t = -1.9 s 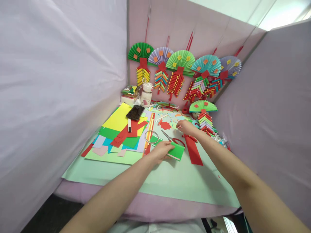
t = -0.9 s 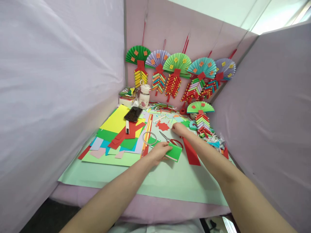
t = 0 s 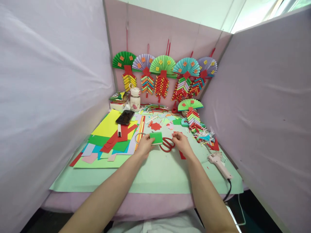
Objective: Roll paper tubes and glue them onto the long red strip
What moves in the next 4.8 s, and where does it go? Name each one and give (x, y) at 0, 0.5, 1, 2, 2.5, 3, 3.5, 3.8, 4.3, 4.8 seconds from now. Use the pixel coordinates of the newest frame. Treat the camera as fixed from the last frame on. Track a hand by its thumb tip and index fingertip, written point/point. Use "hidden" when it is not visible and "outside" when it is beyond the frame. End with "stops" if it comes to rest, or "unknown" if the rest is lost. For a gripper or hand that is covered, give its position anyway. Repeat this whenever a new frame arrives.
green paper piece: (156, 138) (156, 136) (157, 137) (161, 139) (162, 140) stops
left hand: (156, 139)/(156, 137) (152, 138)/(154, 133) (160, 140)/(160, 139) (159, 142)/(157, 132) (162, 142)/(160, 141) (160, 141)/(162, 139) (162, 142)/(164, 139) (162, 142)/(164, 139) (162, 142)/(165, 140) (158, 138)/(161, 139)
right hand: (174, 139)/(172, 137) (167, 139)/(165, 141) (165, 141)/(164, 143) (168, 137)/(166, 139) (165, 139)/(163, 141) (165, 140)/(163, 141) (164, 140)/(165, 142) (165, 140)/(165, 142) (165, 139)/(166, 142) (167, 139)/(167, 141)

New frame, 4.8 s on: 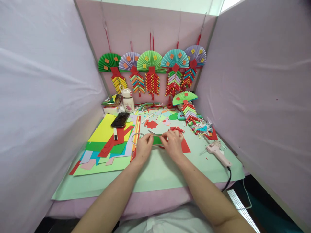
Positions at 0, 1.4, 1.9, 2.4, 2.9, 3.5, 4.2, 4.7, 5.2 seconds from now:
green paper piece: (157, 140) (160, 141) (158, 143) (159, 141) (157, 137) (155, 137) (160, 131) (157, 131) (157, 133)
left hand: (152, 136)/(155, 136) (154, 135)/(156, 137) (158, 137)/(154, 133) (153, 134)/(153, 131) (154, 134)/(152, 135) (152, 134)/(152, 131) (157, 139)/(154, 128) (156, 135)/(156, 133) (156, 137)/(152, 129)
right hand: (161, 135)/(162, 138) (166, 133)/(168, 131) (162, 134)/(164, 132) (165, 134)/(167, 131) (168, 131)/(168, 130) (162, 139)/(158, 139) (164, 135)/(161, 130) (162, 135)/(161, 133) (162, 136)/(162, 129)

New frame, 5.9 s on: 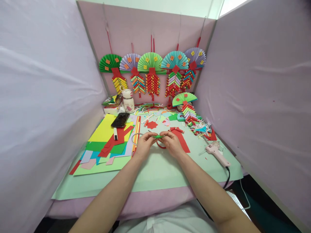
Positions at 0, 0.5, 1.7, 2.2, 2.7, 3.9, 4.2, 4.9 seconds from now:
right hand: (162, 137)/(162, 135) (163, 136)/(162, 135) (162, 135)/(161, 133) (162, 135)/(161, 134) (162, 135)/(161, 135) (159, 136)/(159, 136) (157, 140)/(157, 136) (158, 141)/(156, 134)

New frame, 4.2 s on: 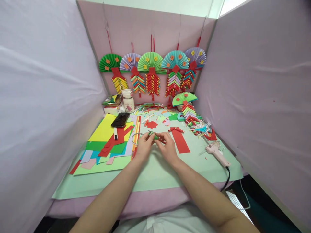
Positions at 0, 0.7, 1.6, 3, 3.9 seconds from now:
green paper piece: (155, 136) (154, 135) (157, 143) (156, 141) (154, 142)
left hand: (155, 134)/(156, 134) (159, 137)/(159, 135) (159, 141)/(160, 140) (155, 137)/(160, 137) (158, 141)/(157, 140)
right hand: (157, 140)/(157, 136) (158, 141)/(156, 134) (155, 153)/(156, 130) (153, 152)/(159, 128) (159, 139)/(158, 138)

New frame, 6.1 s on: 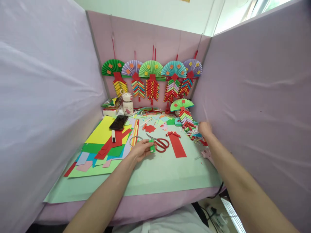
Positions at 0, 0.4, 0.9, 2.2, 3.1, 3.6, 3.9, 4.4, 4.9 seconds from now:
green paper piece: (152, 146) (153, 146) (154, 146) (154, 146) (151, 140) (154, 141) (155, 141) (154, 146) (155, 146)
left hand: (154, 143)/(153, 142) (155, 144)/(155, 141) (155, 143)/(157, 142) (154, 141)/(156, 141) (148, 137)/(148, 136) (152, 139)/(150, 139) (150, 139)/(152, 139) (150, 145)/(152, 144) (151, 145)/(152, 145)

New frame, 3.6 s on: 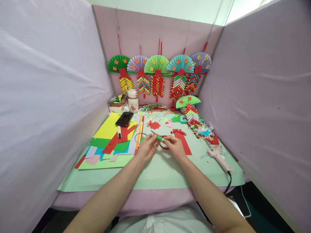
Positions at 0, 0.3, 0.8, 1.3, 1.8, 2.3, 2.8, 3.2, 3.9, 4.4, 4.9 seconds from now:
green paper piece: (159, 138) (160, 138) (159, 142) (159, 143) (162, 136) (158, 140) (159, 147) (156, 141) (150, 135) (156, 134) (183, 143)
red-handled scissors: (162, 142) (162, 142) (162, 142) (162, 142) (162, 142) (162, 142) (162, 142) (162, 142) (156, 136) (158, 133) (158, 133)
pink hot glue gun: (219, 159) (219, 159) (219, 159) (219, 159) (219, 159) (219, 159) (219, 159) (219, 159) (219, 159) (219, 159) (225, 155)
left hand: (157, 136)/(155, 136) (155, 136)/(157, 136) (155, 142)/(157, 141) (156, 141)/(157, 142) (155, 134)/(158, 134) (156, 137)/(158, 136) (161, 140)/(163, 140) (158, 138)/(158, 138) (151, 133)/(152, 131) (157, 138)/(156, 133) (185, 148)/(184, 143)
right hand: (163, 140)/(162, 140) (166, 139)/(166, 142) (165, 142)/(165, 144) (166, 142)/(166, 144) (168, 138)/(167, 139) (162, 145)/(162, 132) (160, 153)/(161, 132) (161, 148)/(164, 131) (162, 139)/(161, 138) (188, 149)/(187, 146) (218, 160)/(222, 158)

